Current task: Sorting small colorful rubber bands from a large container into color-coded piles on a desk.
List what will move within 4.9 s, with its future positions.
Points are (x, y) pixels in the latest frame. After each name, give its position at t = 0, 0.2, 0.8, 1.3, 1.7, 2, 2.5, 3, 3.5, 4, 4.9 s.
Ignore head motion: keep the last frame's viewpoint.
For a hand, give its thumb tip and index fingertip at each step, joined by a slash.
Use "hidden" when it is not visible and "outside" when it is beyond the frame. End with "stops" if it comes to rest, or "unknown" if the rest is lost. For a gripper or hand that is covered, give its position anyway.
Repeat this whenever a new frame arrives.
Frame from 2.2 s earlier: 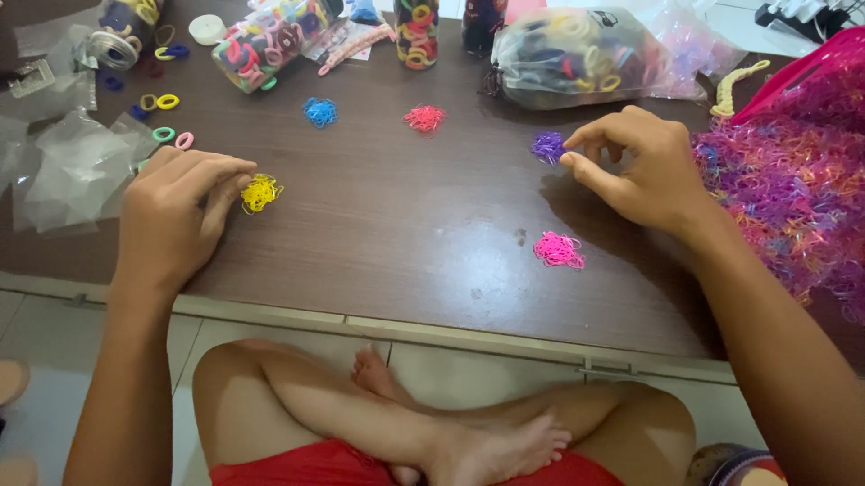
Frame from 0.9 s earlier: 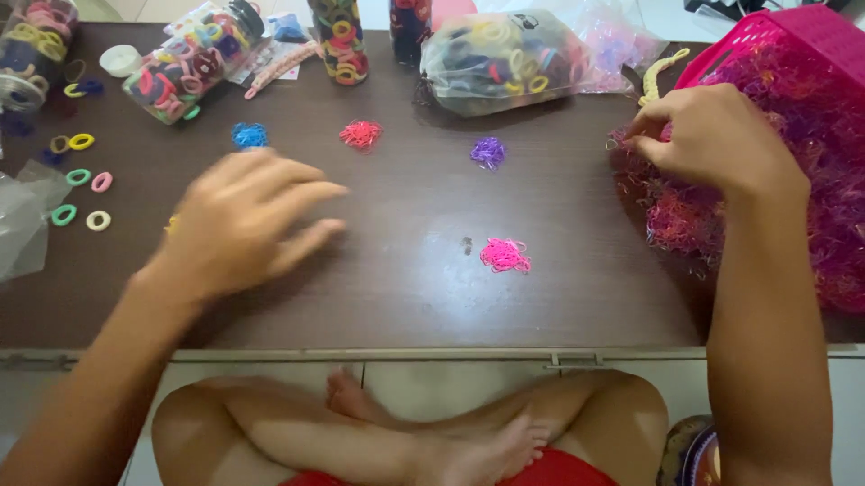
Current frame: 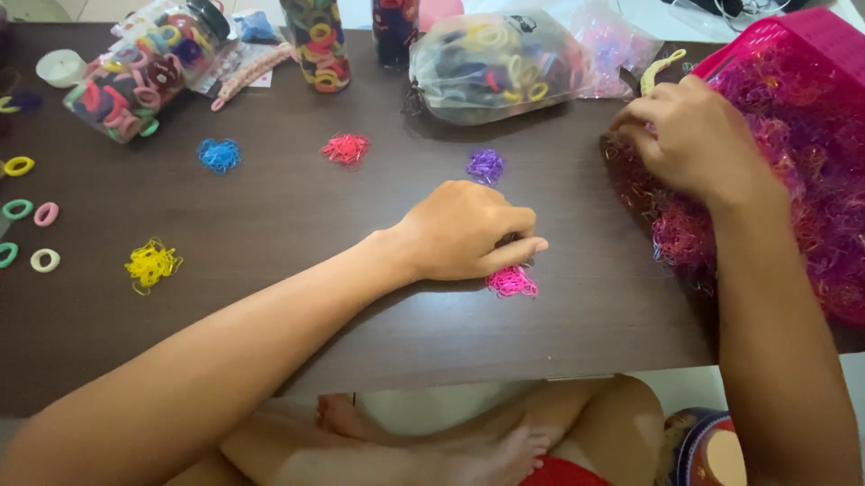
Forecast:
small pink rubber band: hidden hidden hidden hidden (569, 173) (570, 173) (566, 171) (544, 239) hidden hidden hidden
left hand: (533, 243)/(506, 241) (531, 243)/(506, 242) (528, 244)/(505, 244) (532, 246)/(509, 244) (530, 245)/(510, 244) (530, 244)/(509, 243) (531, 235)/(507, 239) (525, 196)/(515, 210) (555, 308)/(552, 246) (538, 284)/(539, 266) (532, 211)/(536, 179)
right hand: (618, 131)/(619, 125) (622, 140)/(629, 124) (632, 137)/(637, 127) (607, 173)/(596, 148) (594, 176)/(588, 159) (596, 182)/(584, 167) (588, 172)/(579, 160) (555, 248)/(554, 250) (603, 135)/(599, 132) (672, 128)/(661, 117) (599, 162)/(601, 152)

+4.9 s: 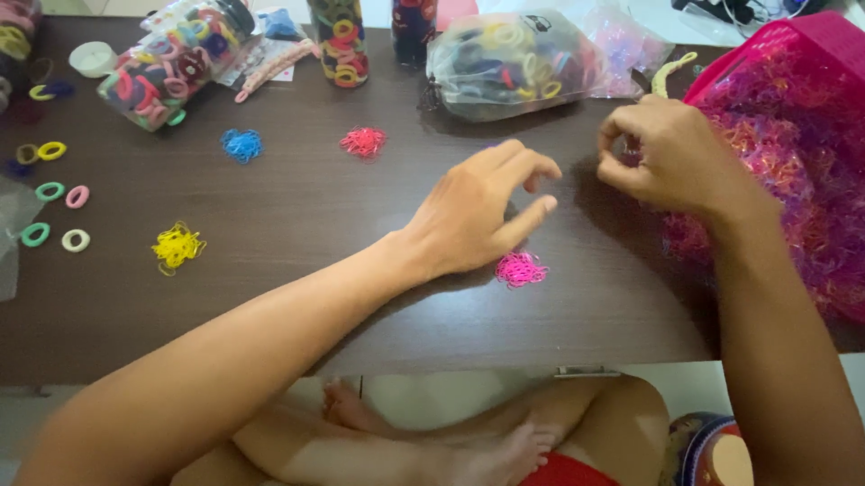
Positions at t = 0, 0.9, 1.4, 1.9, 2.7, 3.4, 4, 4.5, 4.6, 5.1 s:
left hand: (545, 203)/(550, 172) (525, 163)/(519, 161) (525, 166)/(525, 157) (246, 86)/(238, 86) (269, 156)/(253, 110) (287, 131)/(276, 106) (372, 170)/(372, 152) (380, 179)/(385, 165) (399, 192)/(402, 179) (484, 180)/(496, 159)
right hand: (610, 161)/(611, 150) (536, 161)/(545, 158) (538, 164)/(549, 154) (549, 162)/(551, 141) (552, 162)/(557, 135) (657, 115)/(643, 109) (630, 128)/(628, 126) (601, 141)/(606, 135) (585, 153)/(590, 149) (526, 159)/(523, 175)

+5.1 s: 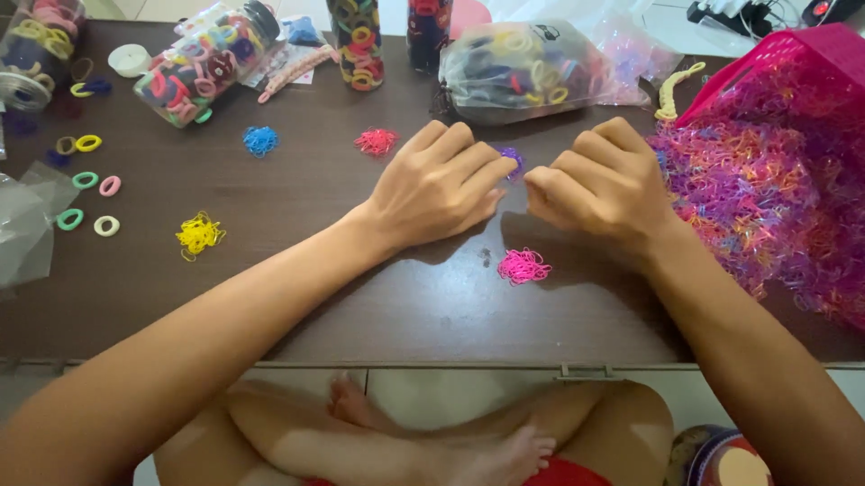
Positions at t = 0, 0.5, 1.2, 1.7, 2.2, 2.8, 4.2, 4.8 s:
small red rubber band: hidden (514, 169) (383, 114) (379, 128) hidden hidden hidden hidden
left hand: (500, 178)/(512, 157) (499, 161)/(489, 162) (375, 107)/(371, 103) (369, 117)/(366, 115) (399, 143)/(401, 135) (397, 143)/(401, 122) stops
right hand: (541, 159)/(538, 174) (539, 154)/(531, 158) (558, 143)/(557, 130) (583, 130)/(579, 121) (680, 132)/(667, 120) (643, 177)/(665, 169) (548, 160)/(546, 147) (508, 173)/(514, 123)

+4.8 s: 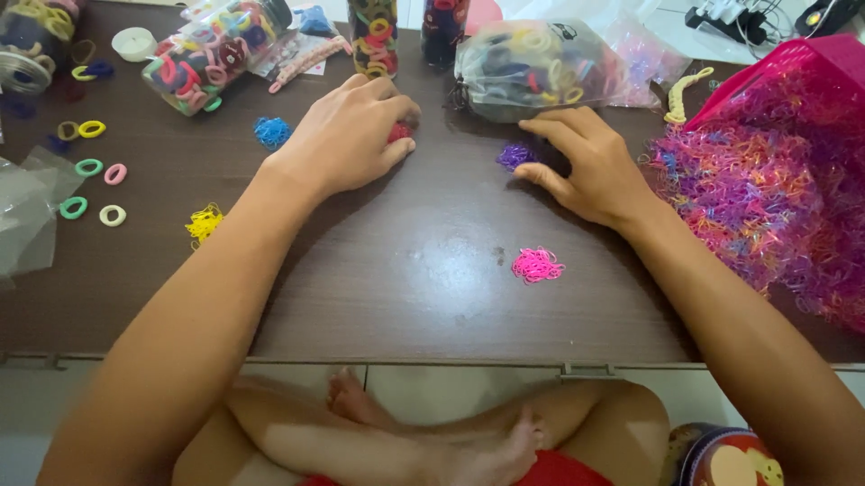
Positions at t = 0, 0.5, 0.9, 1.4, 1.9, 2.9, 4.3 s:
small yellow rubber band: hidden hidden hidden hidden (622, 146) (507, 209) hidden
left hand: (406, 140)/(408, 118) (500, 164)/(500, 147) (490, 164)/(488, 160) (487, 164)/(487, 164) (490, 166)/(488, 164) (513, 188)/(493, 187) (223, 236)/(194, 176)
right hand: (517, 171)/(525, 122) (521, 166)/(513, 126) (678, 102)/(664, 98) (639, 162)/(647, 146) (631, 149)/(626, 141) (524, 200)/(521, 200) (570, 163)/(570, 162)

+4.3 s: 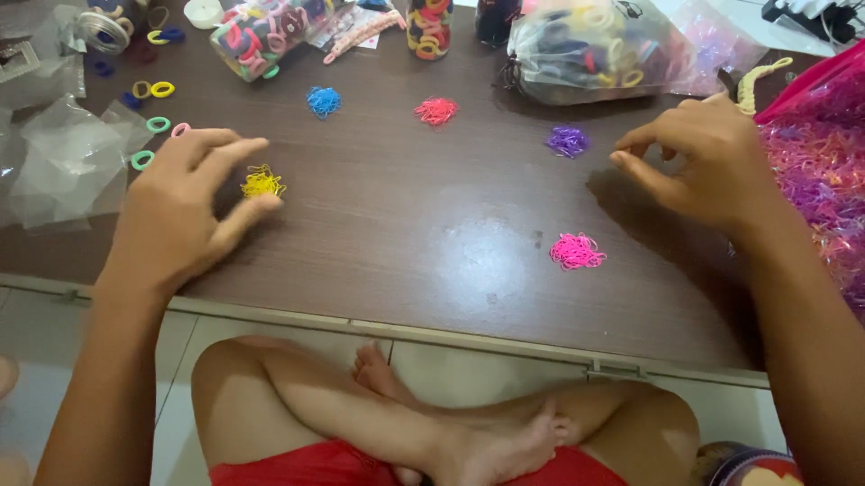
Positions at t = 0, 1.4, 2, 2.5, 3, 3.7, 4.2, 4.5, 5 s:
small pink rubber band: hidden hidden hidden hidden hidden (671, 154) (676, 152) (677, 149) (607, 208)
left hand: (277, 200)/(255, 142) (595, 187)/(586, 182) (589, 202)/(572, 196) (586, 204)/(571, 199) (584, 203)/(568, 198) (584, 205)/(570, 200) (583, 207)/(569, 200) (582, 209)/(571, 201) (576, 182)/(583, 176)
right hand: (626, 153)/(627, 152) (747, 150)/(729, 134) (743, 148)/(732, 134) (725, 167)/(735, 146) (720, 160)/(726, 138) (701, 167)/(706, 149) (699, 166)/(724, 149) (695, 147)/(704, 137) (636, 213)/(619, 208)

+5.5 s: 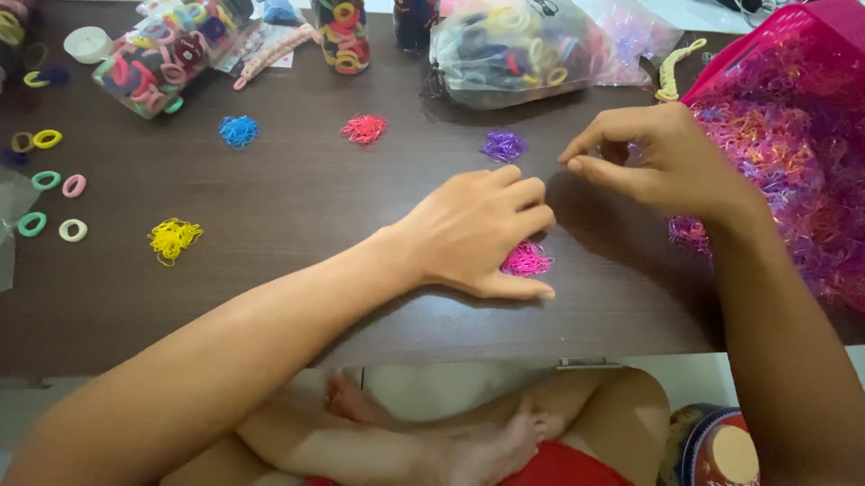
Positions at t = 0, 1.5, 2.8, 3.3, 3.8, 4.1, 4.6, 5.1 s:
left hand: (549, 287)/(531, 227) (558, 236)/(548, 204) (224, 113)/(221, 93) (214, 96)/(212, 70) (350, 12)/(341, 14) (441, 96)/(431, 96) (476, 147)/(460, 152) (494, 172)/(485, 152)
right hand: (582, 169)/(573, 162) (609, 154)/(618, 145) (546, 151)/(556, 147) (576, 125)/(582, 123) (673, 104)/(669, 91) (642, 130)/(643, 123) (629, 137)/(646, 131) (588, 141)/(583, 127)

